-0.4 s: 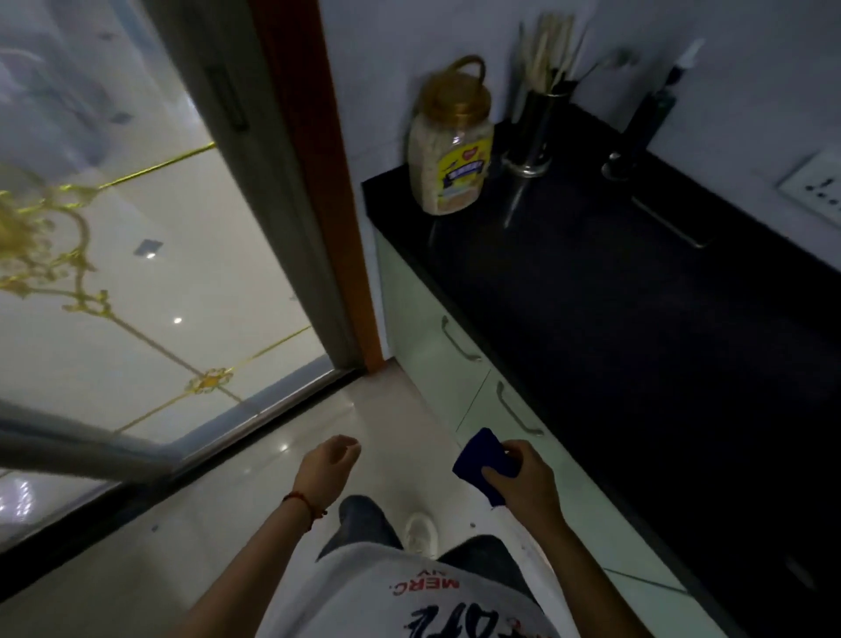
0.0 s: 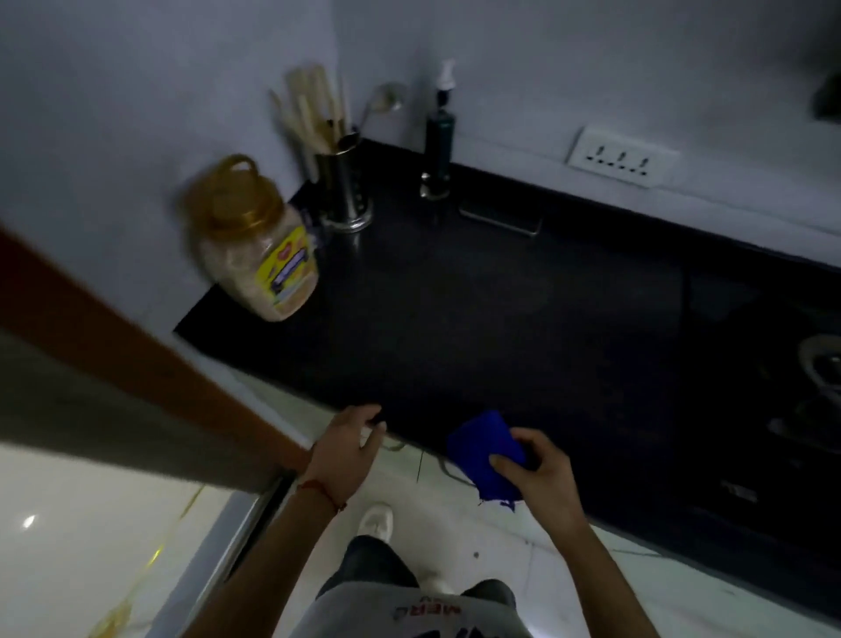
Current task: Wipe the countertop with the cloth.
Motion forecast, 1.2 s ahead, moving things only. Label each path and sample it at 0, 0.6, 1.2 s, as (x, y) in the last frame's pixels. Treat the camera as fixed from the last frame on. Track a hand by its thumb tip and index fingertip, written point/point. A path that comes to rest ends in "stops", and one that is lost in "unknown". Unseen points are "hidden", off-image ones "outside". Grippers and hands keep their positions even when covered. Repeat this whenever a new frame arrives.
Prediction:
blue cloth: (485, 454) (544, 323) (569, 228)
left hand: (380, 423)/(377, 407) (456, 335)/(452, 308) (457, 327)/(446, 319)
right hand: (491, 456)/(499, 435) (546, 322)/(559, 312) (578, 221)/(579, 227)

